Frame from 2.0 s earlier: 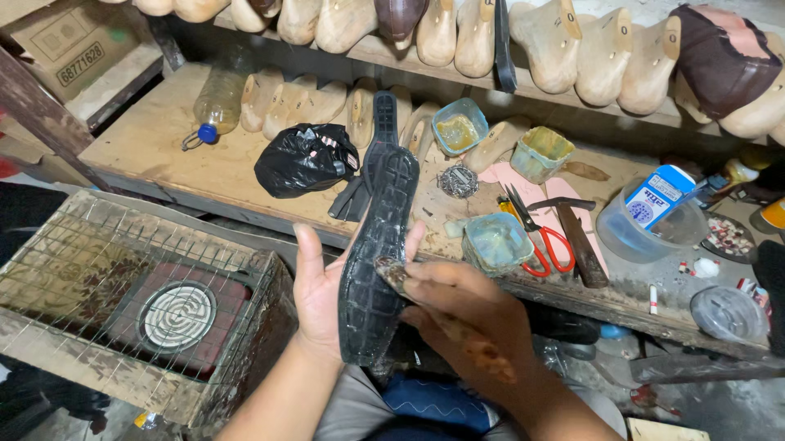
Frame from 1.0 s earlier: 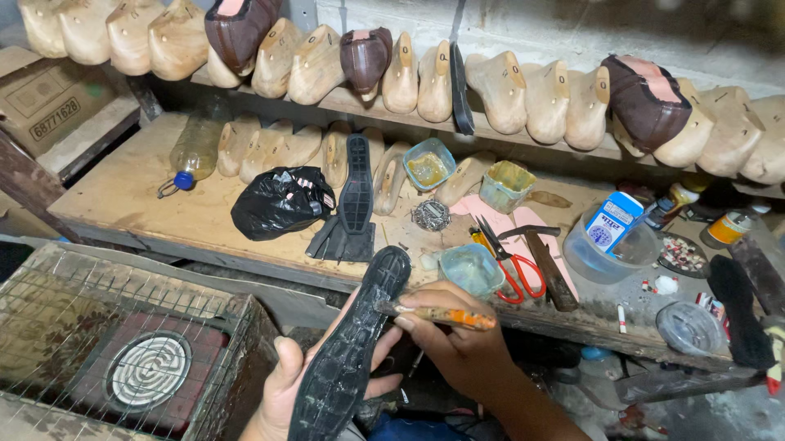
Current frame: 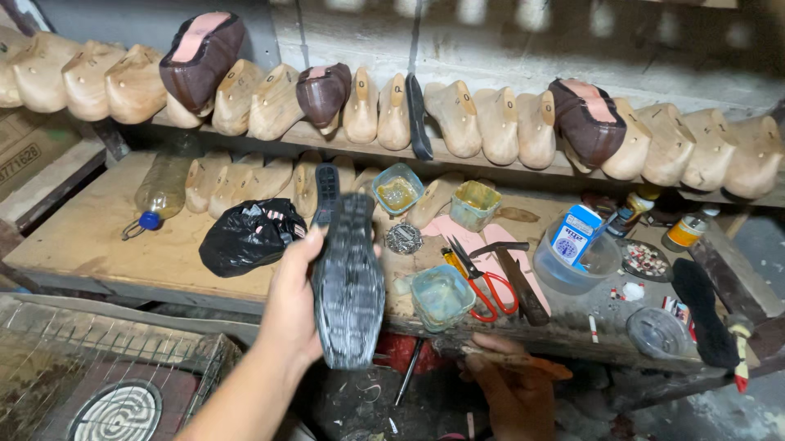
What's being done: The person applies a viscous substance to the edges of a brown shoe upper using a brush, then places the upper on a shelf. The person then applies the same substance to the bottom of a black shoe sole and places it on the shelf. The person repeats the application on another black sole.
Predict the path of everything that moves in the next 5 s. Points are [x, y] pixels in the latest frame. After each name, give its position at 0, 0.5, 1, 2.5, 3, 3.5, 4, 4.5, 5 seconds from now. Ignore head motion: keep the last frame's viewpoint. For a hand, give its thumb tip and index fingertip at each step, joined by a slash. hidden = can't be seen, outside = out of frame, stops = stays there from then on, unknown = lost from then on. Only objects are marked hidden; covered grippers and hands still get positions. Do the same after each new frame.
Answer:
black rubber shoe sole: [348, 279] [385, 103] stops
black rubber shoe sole: [417, 118] [417, 118] [417, 118] outside [287, 424] [284, 402] [309, 395] [307, 386] [301, 379]
orange-handled glue brush: [509, 359] [517, 395] [493, 389] [444, 276] [466, 261] [494, 301] [437, 372] [419, 369] [432, 389]
left hand: [317, 232]/[359, 232] [389, 34]/[378, 59] [454, 191]/[445, 193] outside/[245, 415] [237, 430]/[304, 398] [244, 411]/[319, 327] [263, 412]/[340, 324] [265, 401]/[337, 315] [259, 381]/[332, 300]
right hand: [475, 361]/[478, 339] [491, 379]/[487, 373] [468, 380]/[466, 370] [429, 295]/[433, 283] [449, 260]/[454, 251] [474, 309]/[467, 304] [401, 378]/[395, 356] [384, 373]/[384, 351] [382, 400]/[373, 378]

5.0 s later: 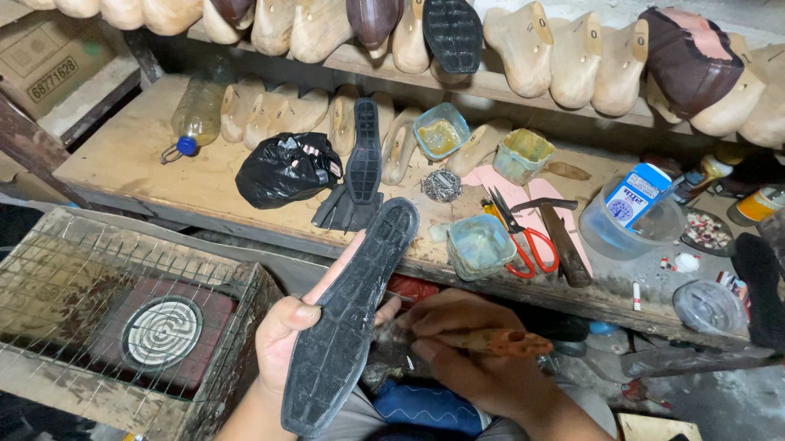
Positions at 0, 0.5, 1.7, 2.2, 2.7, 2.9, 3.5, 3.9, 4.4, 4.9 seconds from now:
black rubber shoe sole: [348, 316] [338, 297] [348, 255] [346, 230] [367, 243] [363, 240] [353, 232] [352, 240] [345, 271] [357, 252]
orange-handled glue brush: [472, 339] [485, 330] [440, 354] [416, 390] [419, 372] [406, 380] [434, 324] [415, 352] [477, 331] [439, 270]
left hand: [304, 313]/[374, 242] [291, 283]/[356, 219] [308, 275]/[348, 186] [306, 254]/[349, 158] [324, 249]/[375, 175] [325, 244]/[372, 176] [321, 250]/[354, 167] [325, 249]/[351, 180] [307, 236]/[375, 217] [322, 267]/[360, 262]
right hand: [419, 344]/[413, 323] [439, 341]/[435, 315] [406, 366]/[404, 340] [373, 389]/[372, 374] [381, 372]/[375, 340] [374, 377]/[367, 357] [395, 337]/[396, 320] [371, 363]/[369, 347] [440, 324]/[443, 305] [414, 301]/[426, 250]

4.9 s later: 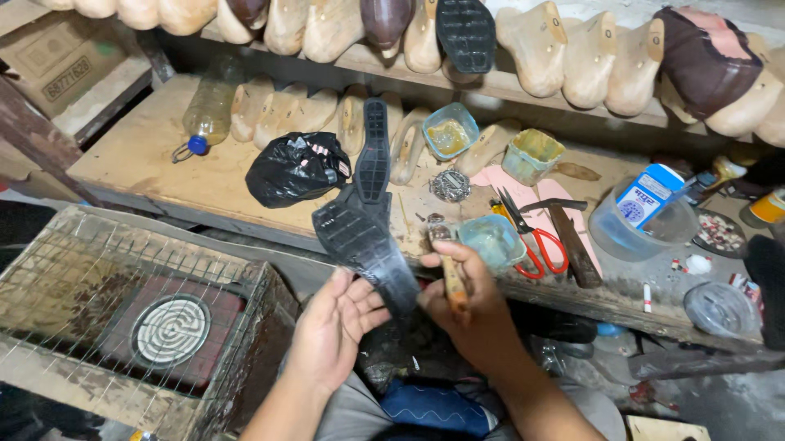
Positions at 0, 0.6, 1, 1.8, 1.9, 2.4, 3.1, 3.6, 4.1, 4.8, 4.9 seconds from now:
black rubber shoe sole: [368, 251] [321, 323] [327, 334] [350, 341] [357, 338] [357, 341] [356, 331] [357, 341] [356, 319] [358, 292] [360, 286]
orange-handled glue brush: [449, 269] [500, 226] [509, 228] [519, 260] [504, 281] [476, 304] [456, 333] [471, 296] [464, 319] [470, 343] [446, 349]
blue square plastic glue tub: [492, 243] [492, 243] [481, 239] [476, 222] stops
left hand: [333, 266]/[370, 261] [222, 319]/[336, 271] [300, 348]/[344, 277] [328, 362]/[371, 289] [329, 365]/[376, 292] [327, 367]/[379, 291] [331, 348]/[366, 263] [333, 363]/[377, 276] [336, 329]/[362, 240] [342, 303]/[372, 224] [341, 296]/[371, 214]
right hand: [423, 301]/[436, 249] [488, 239]/[499, 235] [497, 230]/[500, 226] [489, 270]/[491, 258] [472, 293]/[475, 276] [442, 316]/[439, 299] [420, 341]/[419, 324] [437, 306]/[433, 286] [427, 334]/[422, 309] [417, 348]/[415, 323] [409, 353]/[406, 327]

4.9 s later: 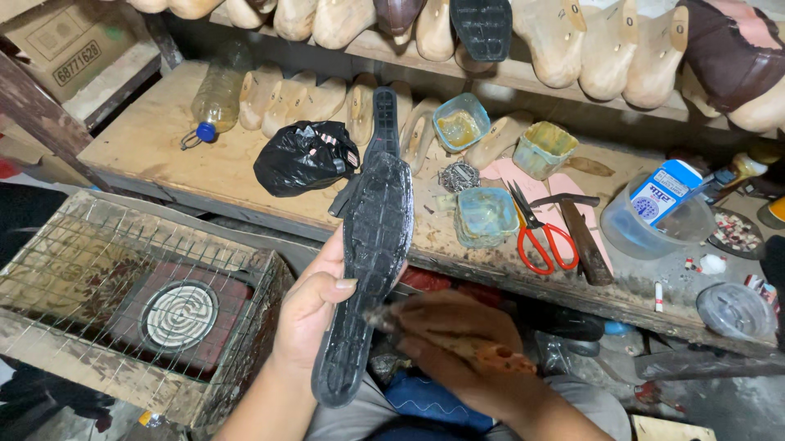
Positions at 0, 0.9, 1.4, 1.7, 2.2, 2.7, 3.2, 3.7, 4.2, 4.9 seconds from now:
black rubber shoe sole: [365, 277] [342, 226] [339, 207] [374, 234] [378, 230] [359, 212] [361, 226] [377, 273] [347, 298] [338, 253]
orange-handled glue brush: [451, 343] [445, 362] [428, 389] [446, 342] [426, 356] [441, 383] [418, 375] [447, 275] [412, 265] [406, 354]
left hand: [347, 287]/[379, 205] [328, 238]/[333, 150] [329, 228]/[324, 134] [356, 242]/[377, 158] [362, 239]/[378, 155] [339, 225]/[355, 139] [342, 236]/[360, 148] [334, 248]/[379, 202] [307, 273]/[352, 224] [284, 213]/[338, 191]
right hand: [413, 346]/[412, 320] [401, 366]/[397, 342] [385, 385]/[385, 362] [407, 346]/[408, 314] [390, 362]/[383, 337] [392, 392]/[382, 366] [383, 365]/[385, 341] [405, 282]/[400, 276] [392, 270]/[394, 259] [363, 352]/[364, 331]

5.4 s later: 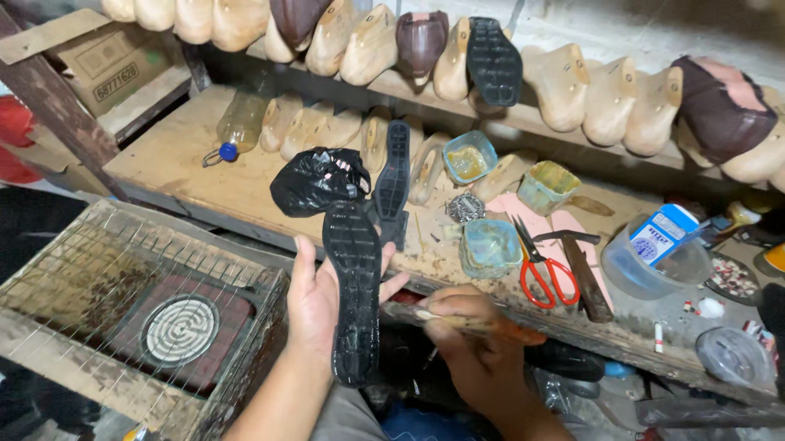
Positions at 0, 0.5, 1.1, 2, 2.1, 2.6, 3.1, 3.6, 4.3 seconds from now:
black rubber shoe sole: [355, 292] [387, 221] [624, 52] [586, 90] stops
black rubber sole with red mark: [392, 170] [392, 170] [392, 170] [394, 170] [397, 164] [376, 289] [333, 345] [343, 346] [388, 342]
orange-handled glue brush: [464, 322] [451, 301] [636, 135] [492, 291] [494, 293] [518, 228] [485, 228] [519, 231] [506, 313]
left hand: [295, 235]/[366, 221] [362, 177]/[373, 164] [425, 275]/[433, 250] [392, 195]/[377, 180] [390, 183]/[385, 173] [378, 303]/[374, 233] [321, 336]/[343, 320] [329, 327]/[377, 283] [360, 346]/[412, 270]
right hand: [431, 326]/[431, 309] [406, 330]/[449, 261] [576, 133]/[632, 123] [480, 296]/[475, 278] [486, 297]/[480, 277] [501, 239]/[506, 232] [470, 245]/[476, 235] [505, 240]/[508, 233] [470, 315]/[476, 302]

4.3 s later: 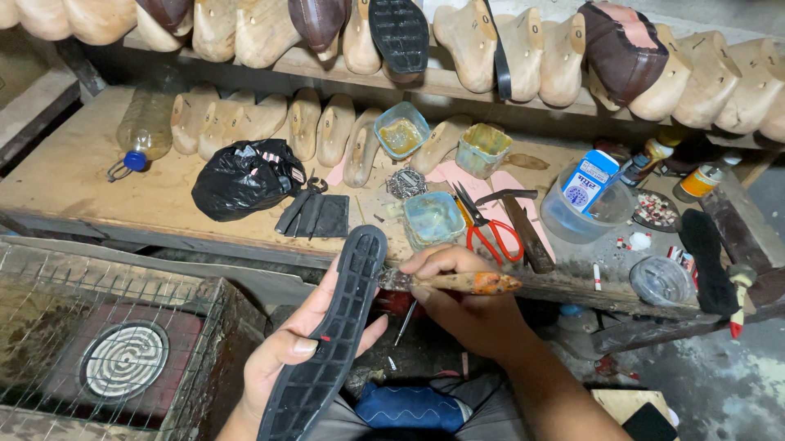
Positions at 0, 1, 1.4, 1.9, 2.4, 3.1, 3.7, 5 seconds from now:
black rubber sole with red mark: [331, 337] [314, 334] [314, 306] [321, 299] [306, 274] [286, 293] [278, 285] [304, 236]
orange-handled glue brush: [451, 282] [430, 324] [442, 295] [437, 309] [444, 347] [466, 192] [462, 194] [425, 345]
left hand: [303, 348]/[353, 257] [290, 323]/[347, 250] [278, 320]/[336, 232] [283, 323]/[338, 231] [267, 303]/[314, 202] [239, 300]/[289, 222] [250, 312]/[279, 217] [279, 258]/[294, 167]
right hand: [418, 291]/[422, 277] [397, 338]/[393, 317] [415, 305]/[412, 281] [405, 319]/[402, 303] [397, 358]/[387, 338] [451, 199]/[458, 191] [445, 204]/[447, 196] [389, 364]/[383, 341]

